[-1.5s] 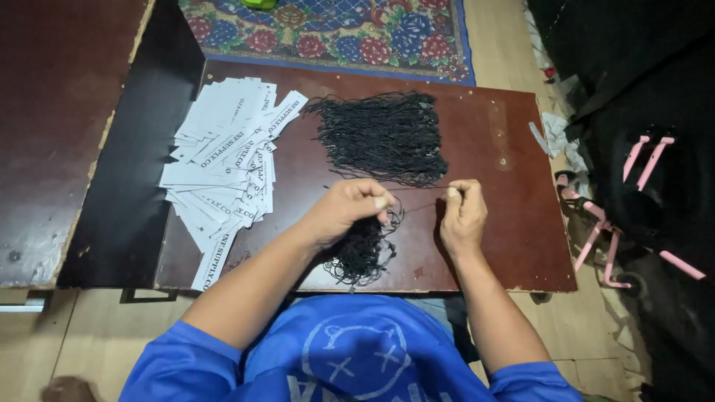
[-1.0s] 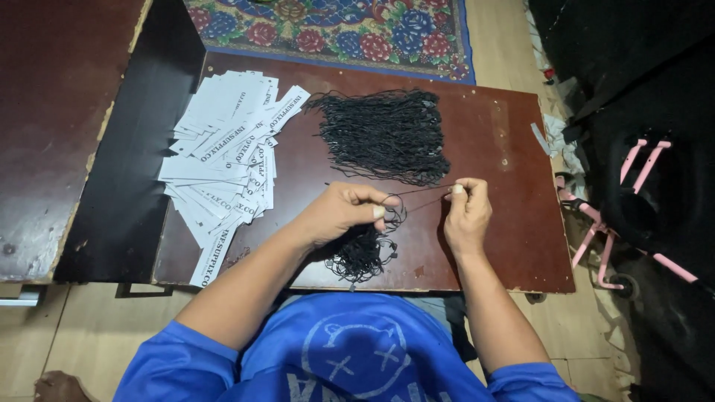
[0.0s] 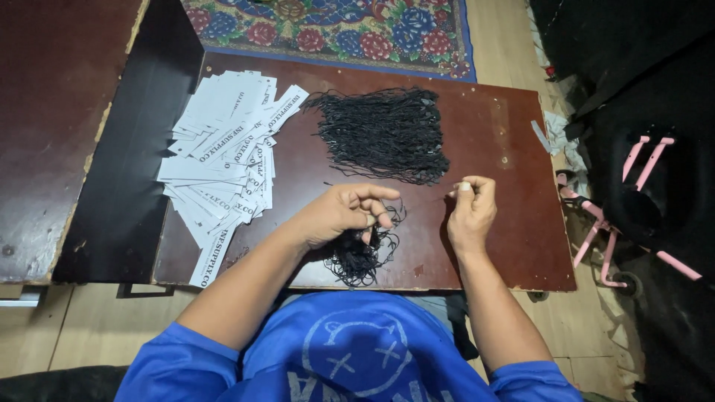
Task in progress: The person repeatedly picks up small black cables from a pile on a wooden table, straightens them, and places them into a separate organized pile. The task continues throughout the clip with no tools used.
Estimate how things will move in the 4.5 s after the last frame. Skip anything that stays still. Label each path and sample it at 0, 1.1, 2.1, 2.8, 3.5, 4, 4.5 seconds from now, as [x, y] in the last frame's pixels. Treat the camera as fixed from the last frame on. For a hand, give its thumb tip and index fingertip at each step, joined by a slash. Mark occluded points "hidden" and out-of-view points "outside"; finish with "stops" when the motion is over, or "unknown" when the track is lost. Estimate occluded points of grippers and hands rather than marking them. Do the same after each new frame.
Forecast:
thin black cable: [422, 205] [420, 202] [405, 208] [385, 186] stops
left hand: [373, 223]/[397, 197] [368, 213]/[367, 195] [409, 227]/[412, 218] [344, 179]/[344, 169] [342, 178]/[328, 182] [335, 185]/[335, 186] [331, 188]/[336, 183]
right hand: [468, 185]/[465, 182] [473, 185]/[471, 183] [415, 195]/[414, 192] [432, 192]/[431, 187] [434, 191]/[435, 187] [455, 190]/[450, 183] [444, 198]/[435, 191]

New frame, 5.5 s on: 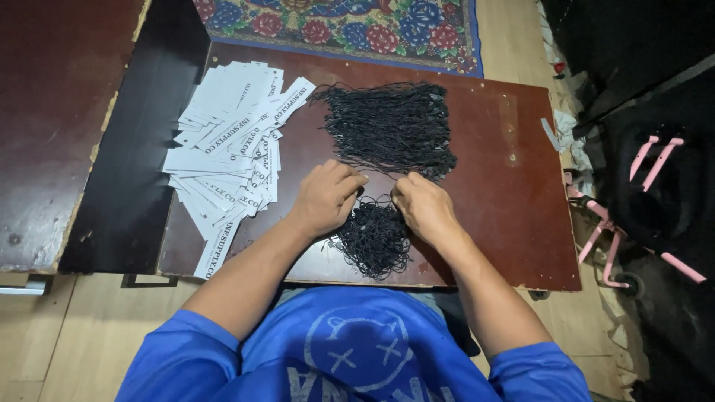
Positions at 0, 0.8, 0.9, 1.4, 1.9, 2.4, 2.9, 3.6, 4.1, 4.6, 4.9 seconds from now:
thin black cable: [382, 202] [410, 189] [402, 184] [393, 185] [393, 183] [393, 181] [393, 177] hidden hidden hidden hidden
left hand: [357, 190]/[364, 183] [370, 190]/[371, 189] [362, 180]/[361, 179] [344, 171]/[337, 173] [344, 176]/[337, 177] [339, 179]/[341, 181] [338, 181]/[345, 169] [379, 213]/[378, 188] [382, 252]/[380, 208] [375, 214]/[385, 201] [377, 216]/[384, 203]
right hand: [394, 200]/[399, 196] [463, 182]/[458, 175] [455, 186]/[450, 179] [442, 191]/[443, 185] [443, 192]/[442, 186] [453, 197]/[443, 196] [452, 195]/[443, 187] [421, 202]/[412, 190] [406, 223]/[406, 211] [393, 216]/[387, 203] [412, 209]/[411, 207]

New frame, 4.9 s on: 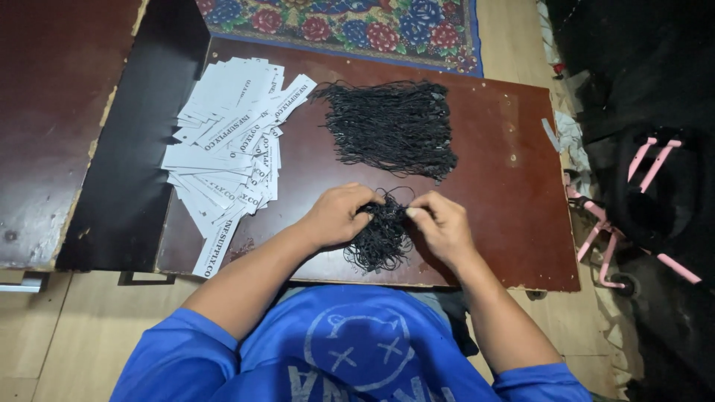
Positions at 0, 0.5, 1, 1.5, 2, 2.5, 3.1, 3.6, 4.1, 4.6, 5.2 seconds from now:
thin black cable: [398, 211] [404, 207] [405, 190] [403, 190] [393, 181] [391, 180] [389, 178] [392, 178] [392, 173] hidden hidden
left hand: [375, 216]/[383, 202] [412, 226]/[418, 203] [358, 171]/[355, 173] [364, 185]/[363, 185] [347, 174]/[339, 174] [343, 174]/[338, 174] [335, 181]/[335, 184] [336, 179]/[340, 173] [350, 186]/[350, 173] [372, 194]/[363, 168] [361, 186]/[351, 172]
right hand: [411, 208]/[410, 206] [418, 199]/[414, 193] [455, 181]/[455, 176] [447, 188]/[447, 180] [441, 188]/[442, 182] [439, 191]/[440, 185] [445, 197]/[435, 194] [452, 194]/[443, 187] [433, 195]/[432, 184] [418, 198]/[422, 179] [444, 197]/[438, 194]

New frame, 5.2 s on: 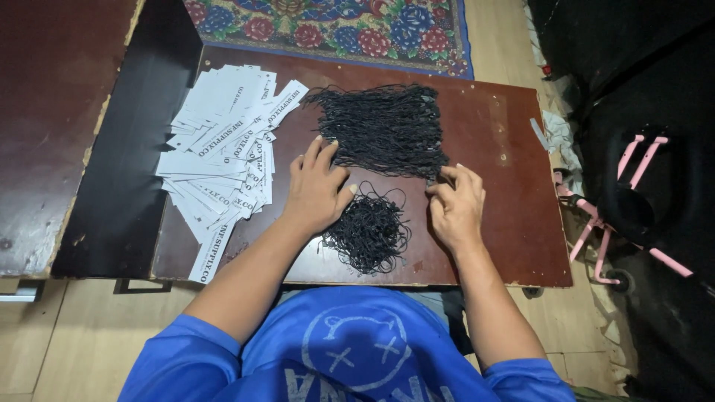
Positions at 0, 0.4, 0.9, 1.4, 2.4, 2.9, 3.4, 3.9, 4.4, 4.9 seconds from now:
thin black cable: hidden hidden hidden hidden hidden [402, 230] [397, 232] [401, 183] [385, 183] [382, 180]
left hand: [355, 188]/[345, 175] [354, 188]/[344, 174] [356, 196]/[352, 187] [366, 228]/[366, 217] [361, 226]/[371, 210] [362, 226]/[373, 210] [402, 247]/[408, 199] [354, 181]/[358, 182] [338, 177]/[331, 176] [325, 174]/[325, 170]
right hand: [437, 198]/[431, 194] [437, 196]/[433, 185] [418, 208]/[415, 206] [397, 226]/[397, 221] [409, 236]/[418, 241] [411, 237]/[427, 237] [405, 232]/[405, 229] [451, 184]/[449, 180] [434, 191]/[432, 184] [439, 190]/[434, 184]

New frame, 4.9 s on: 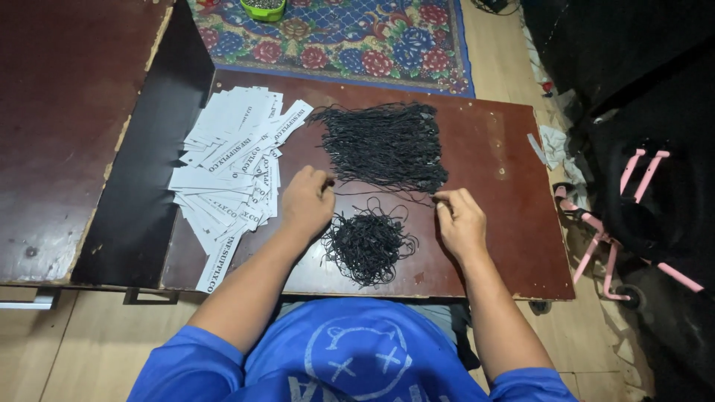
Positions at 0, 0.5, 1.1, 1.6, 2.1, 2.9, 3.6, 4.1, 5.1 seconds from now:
thin black cable: hidden hidden hidden hidden [394, 223] [412, 216] [420, 214] [421, 213] [421, 207]
left hand: [329, 189]/[329, 185] [333, 201]/[331, 203] [334, 196]/[340, 188] [352, 201]/[352, 184] [381, 252]/[380, 218] [375, 220]/[374, 217] [380, 226]/[377, 227] [358, 233]/[367, 218] [409, 225]/[414, 228]
right hand: [440, 203]/[436, 197] [442, 211]/[435, 210] [441, 207]/[436, 197] [419, 212]/[424, 192] [399, 230]/[403, 227] [463, 190]/[456, 195] [481, 190]/[477, 194] [491, 189]/[489, 192] [453, 177]/[448, 180]

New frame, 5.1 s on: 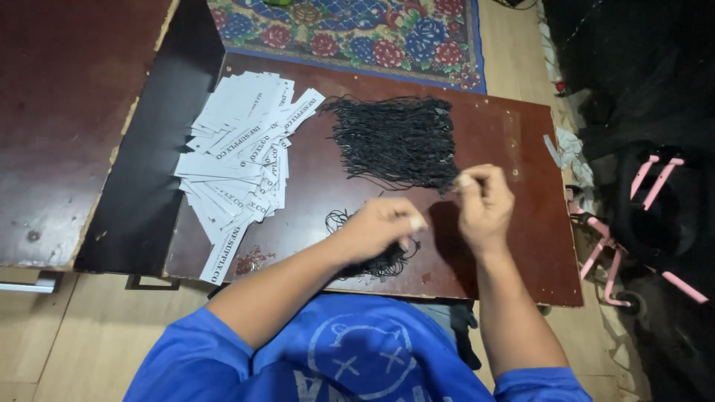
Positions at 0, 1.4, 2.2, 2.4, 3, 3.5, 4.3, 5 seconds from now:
thin black cable: [435, 204] [398, 186] [404, 192] [402, 191] [397, 188] [396, 169] hidden hidden
left hand: [420, 222]/[425, 226] [353, 175]/[347, 177] [356, 184]/[351, 185] [379, 205]/[369, 199] [388, 211]/[380, 195] [382, 193]/[372, 173] [380, 190]/[380, 185] [410, 228]/[418, 200]
right hand: [469, 175]/[464, 178] [444, 192]/[445, 191] [461, 199]/[455, 193] [443, 210]/[435, 206] [425, 224]/[423, 206] [421, 198]/[422, 178] [417, 207]/[411, 197] [410, 217]/[406, 212]

